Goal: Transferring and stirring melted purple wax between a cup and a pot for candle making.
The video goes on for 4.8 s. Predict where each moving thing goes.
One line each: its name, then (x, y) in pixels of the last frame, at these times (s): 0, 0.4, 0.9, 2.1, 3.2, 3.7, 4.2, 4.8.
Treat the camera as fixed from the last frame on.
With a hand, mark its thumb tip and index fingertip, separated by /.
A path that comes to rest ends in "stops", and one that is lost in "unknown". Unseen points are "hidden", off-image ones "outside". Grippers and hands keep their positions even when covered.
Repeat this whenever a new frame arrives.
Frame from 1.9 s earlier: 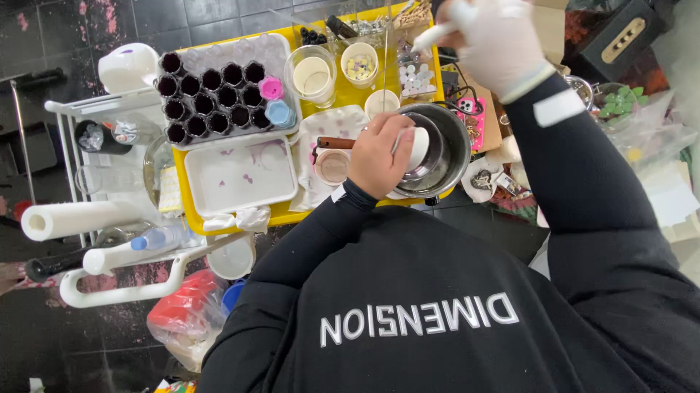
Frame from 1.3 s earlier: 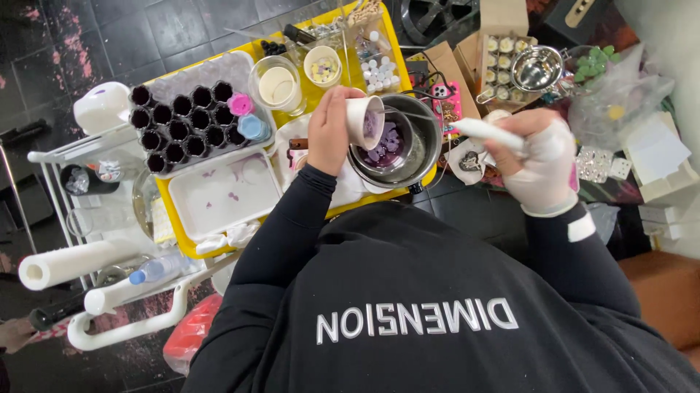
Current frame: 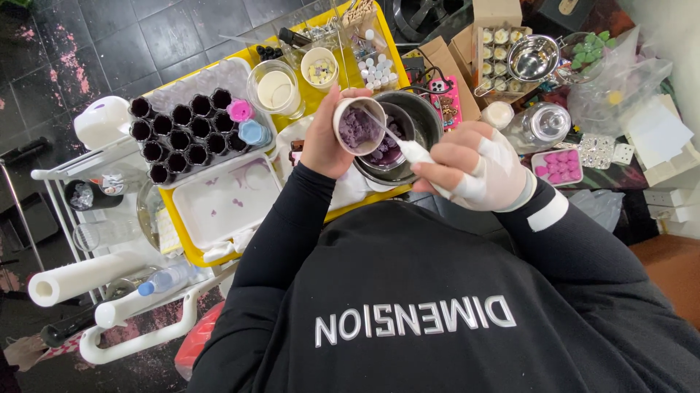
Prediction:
white paper cup with purple wax: (359, 126) (363, 126) (367, 131) (377, 131) (386, 128) (377, 121) (370, 122) (376, 121)
white-handled metal spatula: (413, 152) (426, 151) (431, 167) (431, 154) (439, 136) (454, 147) (428, 141) (437, 110)
left hand: (331, 89)/(364, 94) (335, 96)/(365, 97) (337, 99)/(376, 100) (350, 98)/(368, 105) (380, 103)/(376, 104) (357, 89)/(372, 94) (368, 103)/(368, 96) (366, 88)/(377, 99)
right hand: (413, 186)/(417, 168) (424, 178)/(433, 166) (429, 194)/(439, 183) (425, 180)/(435, 166) (465, 133)/(464, 135) (469, 167)/(478, 155) (430, 163)/(445, 150) (457, 124)/(461, 110)

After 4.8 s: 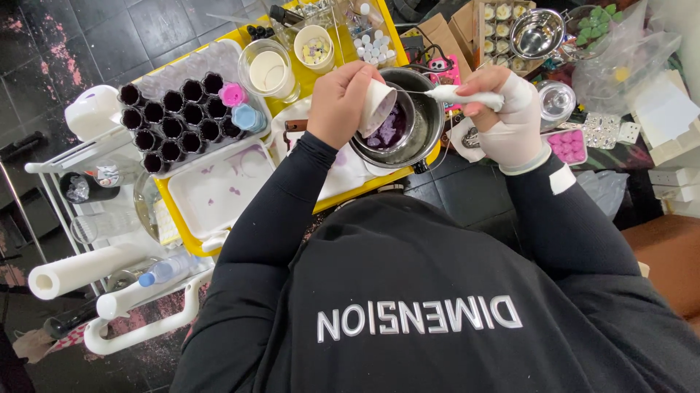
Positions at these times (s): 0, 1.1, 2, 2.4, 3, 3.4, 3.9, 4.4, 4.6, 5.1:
white-handled metal spatula: (440, 94) (459, 140) (435, 114) (423, 135) (433, 138) (440, 139) (452, 139) (437, 131) (426, 144) (430, 142)
left hand: (365, 72)/(377, 84) (378, 77)/(379, 72) (351, 66)/(372, 73) (351, 68)/(371, 72) (376, 88)/(378, 83) (372, 84)/(378, 82) (359, 73)/(370, 75) (367, 73)/(376, 75) (362, 71)/(373, 74) (359, 72)/(370, 76)
right hand: (461, 108)/(465, 93) (464, 158)/(480, 147) (449, 122)/(454, 116) (446, 131)/(441, 138) (458, 129)/(450, 136) (456, 144)/(463, 143) (466, 151)/(474, 144) (444, 146)/(447, 141) (432, 159)/(435, 154) (435, 155)/(437, 150)

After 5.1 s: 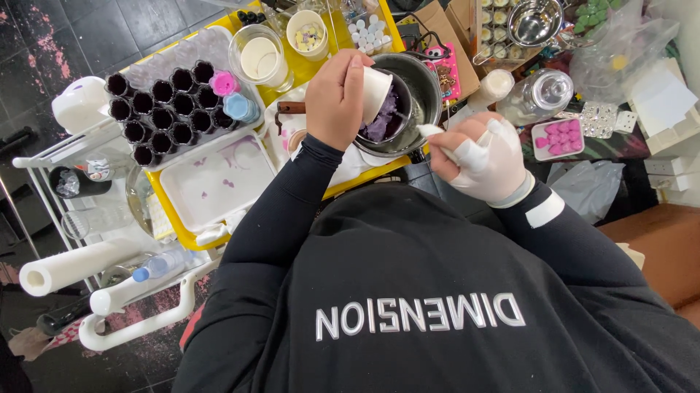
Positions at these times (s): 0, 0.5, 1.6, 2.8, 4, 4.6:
white paper cup with purple wax: (374, 94) (328, 106) (326, 158) stops
white-handled metal spatula: (428, 131) (437, 106) (431, 92) (403, 104) (423, 96) (426, 99)
left hand: (354, 59)/(366, 64) (285, 83)/(315, 76) (297, 127)/(323, 101) (301, 128)/(314, 96) (306, 131)/(317, 97) (305, 132)/(316, 96)
right hand: (433, 145)/(435, 139) (444, 110)/(456, 103) (441, 85)/(450, 82) (404, 116)/(416, 106) (419, 103)/(431, 94) (433, 83)/(439, 82)

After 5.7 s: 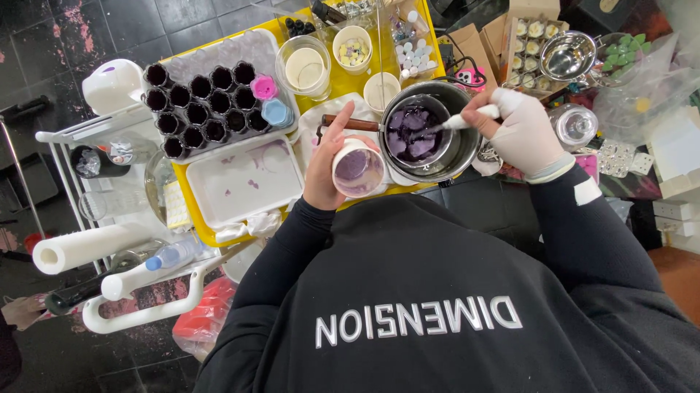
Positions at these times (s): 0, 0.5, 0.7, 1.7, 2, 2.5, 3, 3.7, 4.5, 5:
white paper cup with purple wax: (357, 168) (356, 169) (357, 169) (353, 168) (355, 167) (367, 139) (391, 134) (388, 135) (388, 137) (384, 139)
white-handled metal spatula: (454, 122) (461, 114) (460, 116) (476, 116) (486, 123) (495, 111) (467, 149) (447, 159) (466, 146) (458, 157)
left hand: (339, 138)/(352, 105) (341, 140)/(353, 105) (340, 140)/(354, 105) (335, 138)/(349, 105) (337, 137)/(352, 104) (338, 121)/(354, 101) (363, 102)/(405, 93) (350, 110)/(389, 109) (352, 114)/(384, 112) (349, 116)/(377, 114)
right hand: (467, 117)/(471, 111) (472, 108)/(477, 103) (470, 104)/(477, 101) (492, 121)/(497, 108) (503, 131)/(507, 123) (527, 105)/(527, 107) (483, 166)/(500, 155) (444, 203)/(453, 176) (468, 169)/(481, 159) (465, 171)/(477, 165)

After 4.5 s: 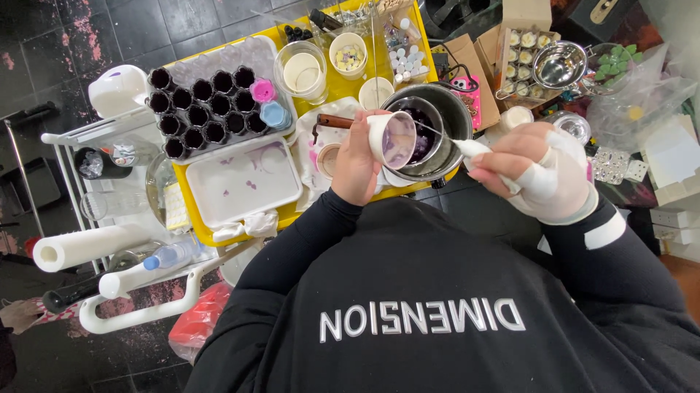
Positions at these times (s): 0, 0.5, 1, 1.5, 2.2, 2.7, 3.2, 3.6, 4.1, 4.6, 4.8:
white paper cup with purple wax: (390, 139) (386, 141) (388, 144) (386, 144) (379, 138) (377, 144) (374, 147) (369, 144) (369, 147) (383, 138) (379, 141)
white-handled metal spatula: (468, 147) (459, 158) (455, 149) (451, 165) (457, 169) (456, 159) (453, 165) (459, 157) (443, 166) (466, 160) (456, 169)
left hand: (355, 116)/(387, 115) (352, 118)/(380, 116) (355, 122)/(383, 120) (350, 123)/(378, 119) (344, 124)/(366, 109) (347, 129)/(365, 121) (341, 131)/(367, 119) (326, 129)/(358, 121) (335, 146)/(358, 126) (359, 137)/(369, 109) (358, 135)/(370, 110)
right hand: (470, 170)/(483, 160) (466, 172)/(478, 166) (461, 170)/(471, 162) (458, 180)/(467, 173) (470, 181)/(485, 179) (469, 162)/(479, 164) (471, 168)/(482, 171) (484, 157)/(487, 164) (479, 147)/(470, 161) (487, 165)/(496, 166) (462, 187)/(470, 180)

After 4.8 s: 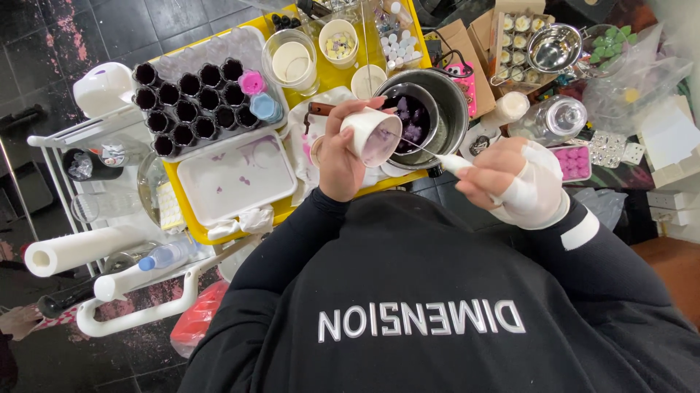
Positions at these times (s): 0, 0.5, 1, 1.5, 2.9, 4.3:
white-handled metal spatula: (451, 163) (443, 170) (447, 175) (450, 173) (452, 141) (459, 147)
left hand: (351, 131)/(362, 104) (339, 127)/(358, 119) (338, 126)/(361, 115) (334, 128)/(356, 117) (344, 119)/(370, 118) (350, 125)/(372, 105)
right hand: (457, 181)/(465, 174) (462, 170)/(468, 173) (460, 184)/(470, 184) (469, 172)/(480, 175) (468, 142)/(479, 142) (472, 151)/(487, 153)

